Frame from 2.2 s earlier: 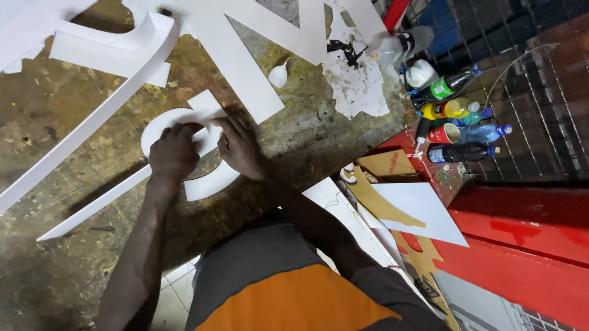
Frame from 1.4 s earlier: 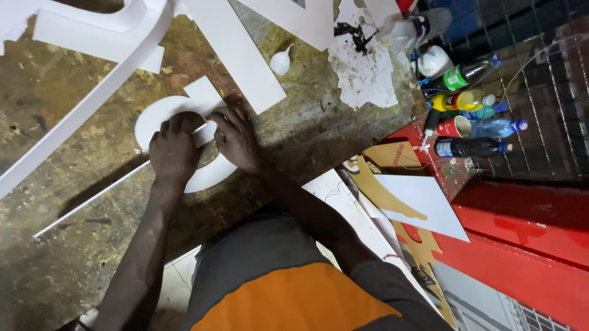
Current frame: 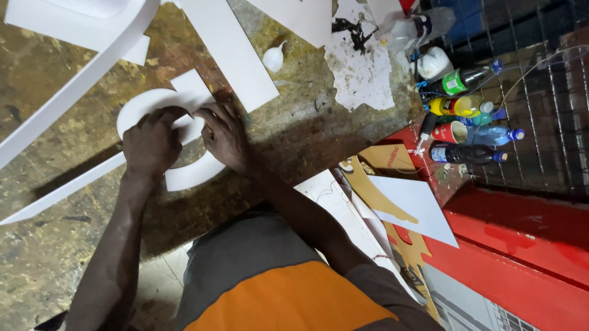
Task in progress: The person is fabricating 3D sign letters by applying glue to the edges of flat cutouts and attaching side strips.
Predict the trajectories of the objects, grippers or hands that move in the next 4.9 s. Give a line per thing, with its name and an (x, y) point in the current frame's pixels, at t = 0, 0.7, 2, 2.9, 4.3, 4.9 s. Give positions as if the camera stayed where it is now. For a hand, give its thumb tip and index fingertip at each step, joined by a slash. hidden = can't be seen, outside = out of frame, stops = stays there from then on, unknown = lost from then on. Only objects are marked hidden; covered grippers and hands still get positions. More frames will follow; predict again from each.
left hand: (178, 133)/(182, 116) (180, 133)/(174, 123) (180, 133)/(187, 116) (179, 134)/(182, 120) (192, 133)/(181, 117) (178, 136)/(184, 124)

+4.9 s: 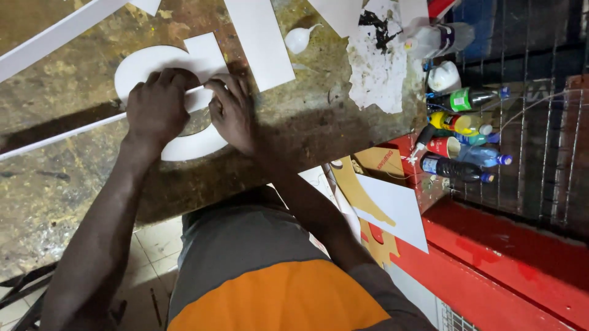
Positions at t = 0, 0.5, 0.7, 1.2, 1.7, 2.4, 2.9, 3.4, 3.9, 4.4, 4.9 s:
white letter g cutout: (177, 97) (182, 106) (184, 106) (184, 106) (185, 106) (186, 108) (191, 109) (209, 117) stops
short white side strip: (94, 126) (91, 132) (91, 134) (92, 134) (95, 135) (92, 134) (115, 141) (136, 150) stops
left hand: (179, 103)/(187, 91) (185, 105)/(195, 83) (183, 104)/(195, 81) (186, 101)/(187, 83) (174, 107)/(180, 87) (177, 115)/(183, 89) (187, 113)/(187, 94) (205, 125)/(214, 102) (201, 119)/(208, 103) (207, 129)/(208, 103) (207, 118)/(215, 102)
right hand: (217, 98)/(206, 89) (217, 92)/(209, 86) (207, 90)/(196, 80) (197, 97)/(196, 96) (197, 97)/(197, 99) (246, 79)/(252, 94) (212, 131)/(222, 92) (239, 109)/(228, 91) (237, 111)/(227, 94) (236, 110)/(225, 95) (234, 112)/(223, 100)

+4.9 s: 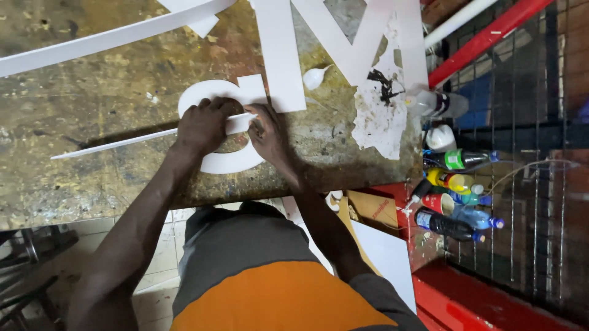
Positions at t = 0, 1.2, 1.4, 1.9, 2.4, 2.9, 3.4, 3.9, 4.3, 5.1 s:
long curved white side strip: (97, 43) (97, 43) (97, 43) (97, 43) (97, 43) (97, 43) (97, 43) (97, 43) (84, 62) (67, 12)
white letter r cutout: (191, 13) (191, 13) (191, 13) (191, 13) (191, 13) (191, 13) (191, 13) (191, 13) outside (181, 1)
left hand: (224, 124)/(235, 113) (223, 124)/(233, 114) (222, 126)/(233, 111) (222, 128)/(234, 108) (223, 125)/(235, 108) (221, 126)/(235, 108) (228, 128)/(234, 107) (238, 113)/(232, 84) (194, 39)/(204, 11) (183, 50)/(204, 34)
right hand: (249, 123)/(242, 109) (237, 113)/(234, 112) (238, 113)/(233, 108) (239, 117)/(230, 114) (242, 118)/(229, 114) (244, 118)/(231, 113) (248, 124)/(229, 110) (256, 126)/(247, 103) (255, 51)/(257, 15) (239, 36)/(228, 25)

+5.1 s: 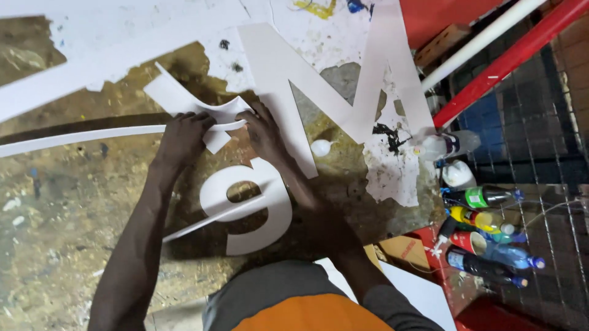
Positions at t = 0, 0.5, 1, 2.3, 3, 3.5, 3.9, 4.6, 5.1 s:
long curved white side strip: (97, 134) (104, 108) (108, 111) (103, 111) (110, 121) (108, 118) (116, 118) (146, 126) (166, 131)
white letter r cutout: (191, 105) (191, 110) (189, 114) (193, 113) (188, 117) (187, 116) (188, 117) (208, 133) (220, 145)
green and white glue bottle: hidden hidden (110, 176) (118, 179) (263, 129) (250, 119) (257, 150) (275, 222) (290, 220)
left hand: (197, 140)/(214, 121) (202, 143)/(219, 122) (203, 148)/(219, 127) (217, 136)/(222, 127) (212, 142)/(219, 131) stops
right hand: (246, 123)/(235, 118) (252, 128)/(237, 124) (255, 131)/(239, 129) (112, 181)/(124, 168) (253, 109)/(263, 131) (232, 113)/(238, 112) (253, 115)/(258, 131) (275, 231)/(273, 223) (282, 217)/(284, 213)

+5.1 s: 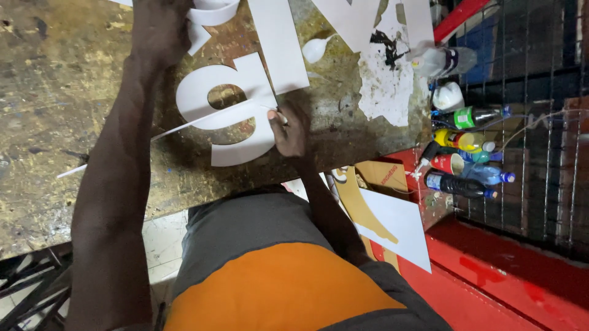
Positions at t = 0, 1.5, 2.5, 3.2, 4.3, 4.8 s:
long curved white side strip: (122, 2) outside outside outside outside outside
white letter r cutout: (195, 26) outside outside outside outside outside
green and white glue bottle: (281, 118) (267, 17) stops
left hand: (195, 25)/(194, 10) (182, 29)/(191, 13) (182, 29)/(186, 12) (178, 24)/(184, 12) (168, 29)/(186, 8) (169, 26)/(183, 2)
right hand: (272, 112)/(273, 113) (208, 9)/outside (204, 3)/outside (203, 3)/outside (208, 1)/outside outside

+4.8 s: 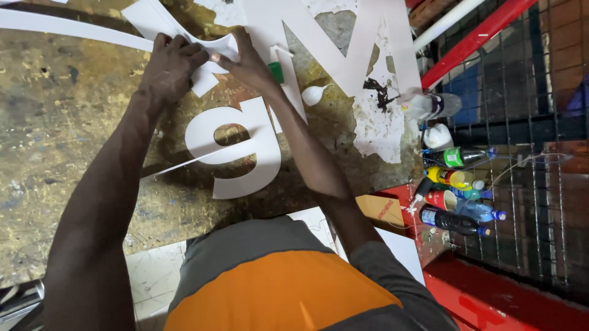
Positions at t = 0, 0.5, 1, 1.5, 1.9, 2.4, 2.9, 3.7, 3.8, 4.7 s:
long curved white side strip: (90, 31) (92, 31) (109, 32) (101, 30) (104, 36) (99, 33) (115, 41) (107, 52) (107, 52) hidden
white letter r cutout: (173, 37) (174, 35) (173, 34) (172, 37) (175, 37) (173, 36) (192, 48) (185, 46) stops
left hand: (190, 76)/(205, 58) (192, 82)/(205, 63) (201, 73)/(199, 76) (198, 84)/(205, 63) (227, 75)/(206, 51) (201, 70)/(203, 54) (193, 79)/(200, 53) (204, 97)/(207, 90) (213, 130)/(216, 110) (224, 153)/(226, 140)
right hand: (211, 55)/(225, 29) (211, 60)/(218, 33) (211, 62)/(223, 32) (211, 62)/(221, 31) (218, 59)/(222, 29) (213, 56)/(222, 23) (256, 97)/(257, 74) (261, 102)/(256, 93) (283, 114)/(281, 105) (262, 150)/(260, 143)

